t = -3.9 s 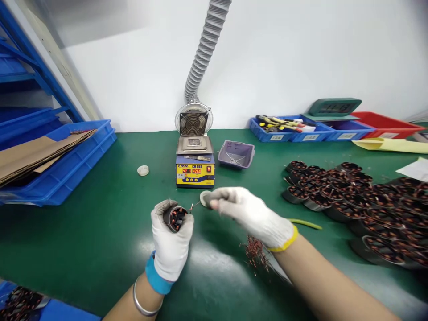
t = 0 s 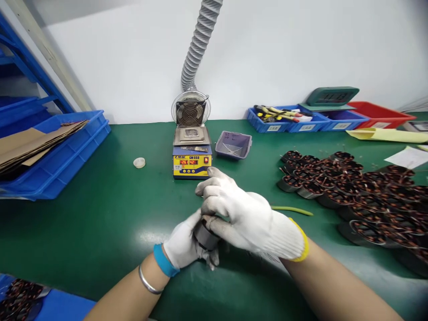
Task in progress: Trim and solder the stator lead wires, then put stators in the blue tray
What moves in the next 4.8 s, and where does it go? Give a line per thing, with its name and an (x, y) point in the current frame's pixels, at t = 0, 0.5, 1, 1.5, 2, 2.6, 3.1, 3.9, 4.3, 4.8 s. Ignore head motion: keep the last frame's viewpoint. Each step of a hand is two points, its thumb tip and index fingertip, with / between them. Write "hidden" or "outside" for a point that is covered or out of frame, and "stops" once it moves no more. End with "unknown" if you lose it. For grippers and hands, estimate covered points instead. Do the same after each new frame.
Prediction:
copper-wound stator: (207, 234) (187, 214) (176, 212) (183, 235) (182, 240) (186, 239) (191, 226) (199, 220) (187, 207) (190, 211)
left hand: (199, 205)/(217, 228) (181, 197)/(192, 200) (171, 199)/(178, 200) (177, 225)/(197, 193) (178, 230)/(204, 199) (183, 234)/(197, 192) (185, 200)/(198, 213) (176, 195)/(182, 202) (191, 202)/(190, 197) (171, 192)/(182, 192)
right hand: (208, 214)/(207, 217) (193, 204)/(192, 207) (223, 175)/(223, 176) (195, 227)/(185, 220) (199, 234)/(190, 228) (198, 223)/(196, 229) (199, 217)/(197, 223) (207, 215)/(209, 219) (227, 177)/(227, 183) (197, 221)/(185, 197)

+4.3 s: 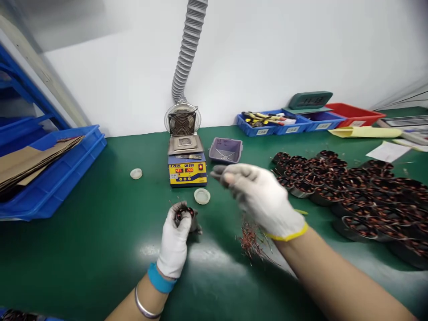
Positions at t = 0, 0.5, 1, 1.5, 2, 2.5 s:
copper-wound stator: (185, 217) (189, 221) (215, 194) (217, 190) (216, 153) (180, 125)
left hand: (188, 211)/(188, 206) (169, 202)/(180, 201) (201, 216)/(205, 233) (211, 228)/(211, 243) (222, 244)/(223, 241) (228, 255)/(226, 246)
right hand: (220, 185)/(222, 191) (196, 230)/(183, 206) (214, 202)/(212, 187) (219, 196)/(211, 187) (215, 161)/(206, 153) (183, 137)/(180, 129)

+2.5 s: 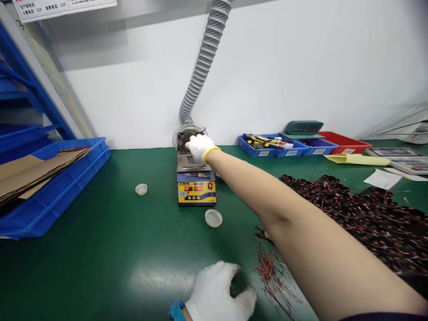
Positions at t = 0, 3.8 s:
left hand: (249, 291)/(243, 278) (216, 239)/(229, 268)
right hand: (192, 155)/(189, 147) (240, 249)/(239, 255)

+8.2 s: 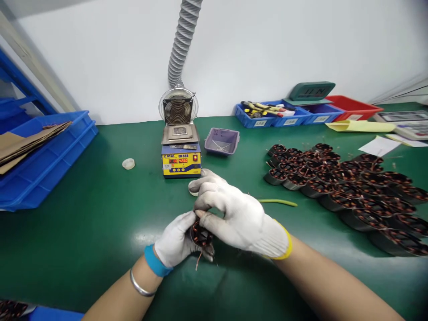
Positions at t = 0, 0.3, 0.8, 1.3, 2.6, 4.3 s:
copper-wound stator: (201, 234) (185, 228) (195, 232) (209, 207) (213, 180) hidden
right hand: (201, 210)/(201, 216) (215, 196)/(206, 191) (204, 233)/(178, 223) (224, 218)/(202, 198) (212, 186)/(206, 173) unknown

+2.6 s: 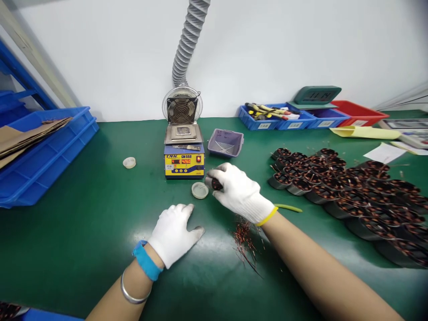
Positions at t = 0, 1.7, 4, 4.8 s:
copper-wound stator: hidden hidden (203, 239) (182, 227)
left hand: (201, 228)/(193, 206) (217, 250)/(207, 226) (190, 206)/(209, 213) unknown

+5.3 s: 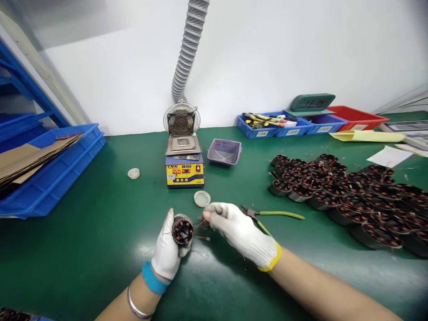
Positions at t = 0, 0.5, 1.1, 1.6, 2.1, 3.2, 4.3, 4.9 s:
copper-wound stator: (183, 231) (190, 234) (200, 237) (199, 250) (191, 244) (190, 256) (192, 231) (195, 254)
right hand: (204, 213)/(208, 222) (199, 232)/(203, 239) (211, 219)/(208, 224) (211, 231)/(207, 237) (204, 230)/(205, 235) (204, 235)/(205, 244) (214, 195)/(216, 200) (199, 229)/(202, 236)

